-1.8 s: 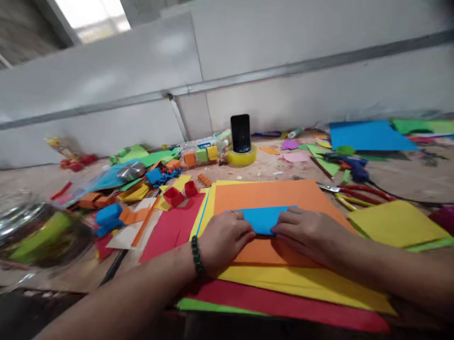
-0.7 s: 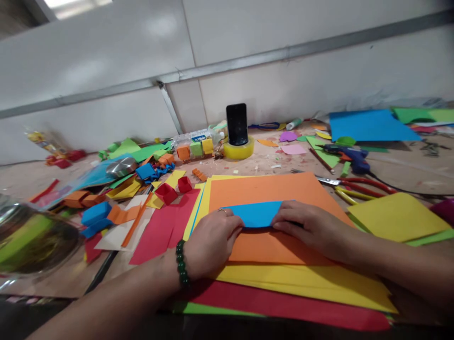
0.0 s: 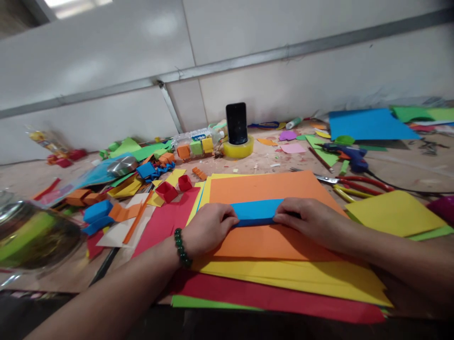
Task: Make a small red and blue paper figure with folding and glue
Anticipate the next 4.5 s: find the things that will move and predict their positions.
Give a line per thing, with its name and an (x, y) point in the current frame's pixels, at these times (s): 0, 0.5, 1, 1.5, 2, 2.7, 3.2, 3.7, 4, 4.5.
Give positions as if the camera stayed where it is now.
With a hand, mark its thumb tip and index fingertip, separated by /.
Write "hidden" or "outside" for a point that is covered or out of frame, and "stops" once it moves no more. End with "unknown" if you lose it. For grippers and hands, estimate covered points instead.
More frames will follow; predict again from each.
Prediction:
left hand: (237, 218)/(236, 226) (238, 221)/(236, 228) (235, 220)/(233, 217) (234, 220)/(234, 215) (229, 223)/(233, 222) (246, 233)/(256, 229) (221, 238)/(242, 233) (240, 243)/(251, 233) (239, 239)/(251, 229) (219, 247)/(237, 233)
right hand: (275, 214)/(278, 222) (274, 214)/(286, 224) (275, 214)/(281, 210) (280, 214)/(281, 208) (280, 215)/(283, 212) (284, 213)/(284, 203) (297, 213)/(301, 205) (272, 236)/(259, 233) (283, 234)/(266, 231) (321, 228)/(293, 223)

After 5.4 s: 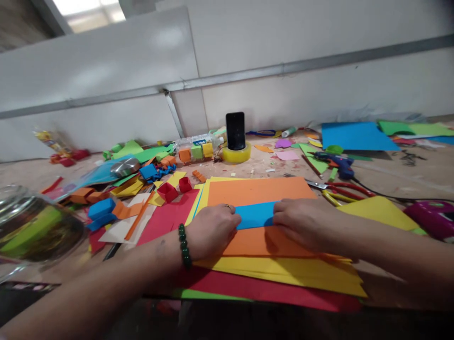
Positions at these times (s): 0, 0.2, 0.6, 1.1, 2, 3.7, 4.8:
left hand: (236, 227)/(231, 231) (239, 229)/(239, 233) (246, 229)/(249, 233) (242, 229)/(237, 234) (238, 225)/(236, 231) (235, 238)/(229, 247) (239, 236)/(234, 244)

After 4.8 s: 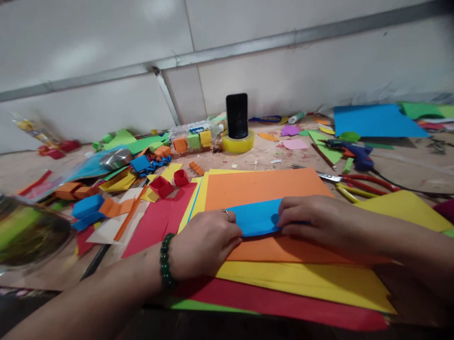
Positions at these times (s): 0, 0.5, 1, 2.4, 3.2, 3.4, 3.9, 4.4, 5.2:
left hand: (241, 237)/(235, 245) (242, 228)/(249, 226) (239, 241)/(245, 235) (237, 237)/(227, 243) (243, 236)/(242, 205) (244, 235)/(241, 208) (238, 222)/(234, 210) (240, 224)/(238, 210) (242, 224)/(239, 210)
right hand: (282, 228)/(280, 236) (280, 221)/(266, 220) (293, 232)/(281, 234) unknown

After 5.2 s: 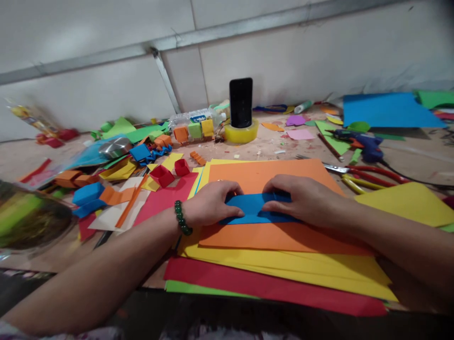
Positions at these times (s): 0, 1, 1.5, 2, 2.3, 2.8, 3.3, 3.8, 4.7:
folded blue paper strip: (258, 208) (259, 209) (260, 208) (261, 208) (263, 210) (259, 212) (265, 218) (267, 221) (268, 230)
left hand: (244, 214)/(241, 200) (242, 214)/(233, 212) (240, 214)/(229, 211) (234, 214)/(223, 210) (232, 215)/(232, 214) (244, 217)/(243, 213) (238, 220)/(241, 227) (239, 222)/(239, 231) (230, 241)/(240, 236)
right hand: (264, 203)/(264, 197) (274, 209)/(276, 206) (275, 208)/(275, 200) (284, 208)/(287, 201) (285, 208)/(287, 209) (269, 215)/(273, 212) (287, 212)/(281, 217) (298, 210)/(290, 215) (310, 227)/(286, 220)

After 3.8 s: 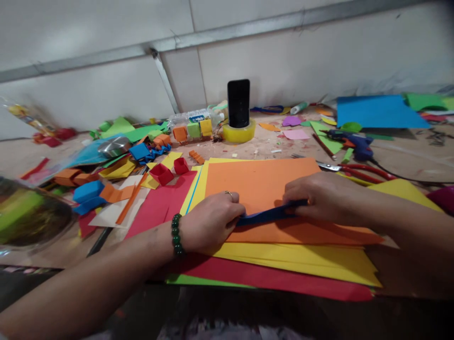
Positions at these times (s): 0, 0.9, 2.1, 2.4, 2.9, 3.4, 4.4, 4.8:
folded blue paper strip: (264, 216) (264, 225) (264, 223) (265, 223) (261, 218) (254, 207) (261, 212) (262, 203)
left hand: (236, 217)/(237, 226) (228, 236)/(237, 231) (231, 245)/(233, 218) (226, 243)/(227, 221) (223, 235)/(223, 223) (228, 209)/(214, 215) (250, 224)/(239, 224) (248, 212)/(236, 212)
right hand: (293, 206)/(286, 210) (304, 221)/(281, 215) (301, 247)/(296, 218) (306, 245)/(294, 213) (292, 233)/(303, 205) (274, 212)/(264, 179) (272, 222)/(287, 215) (283, 214)/(288, 210)

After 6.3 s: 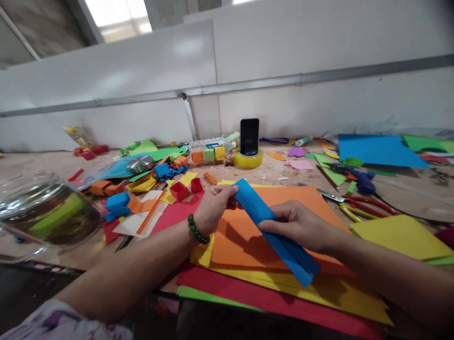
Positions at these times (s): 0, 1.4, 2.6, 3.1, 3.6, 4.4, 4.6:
folded blue paper strip: (271, 227) (257, 210) (255, 197) (254, 199) (259, 203) (261, 207) (268, 205)
left hand: (242, 186)/(239, 201) (253, 194)/(245, 203) (243, 193)/(237, 188) (256, 202)/(250, 209) (268, 214)/(262, 214) (238, 175)/(231, 194) (217, 166)/(221, 176)
right hand: (257, 227)/(271, 236) (257, 223)/(266, 231) (269, 208)/(272, 218) (262, 213)/(263, 221) (258, 224)/(258, 231) (268, 231)/(281, 234) (274, 227)/(285, 232)

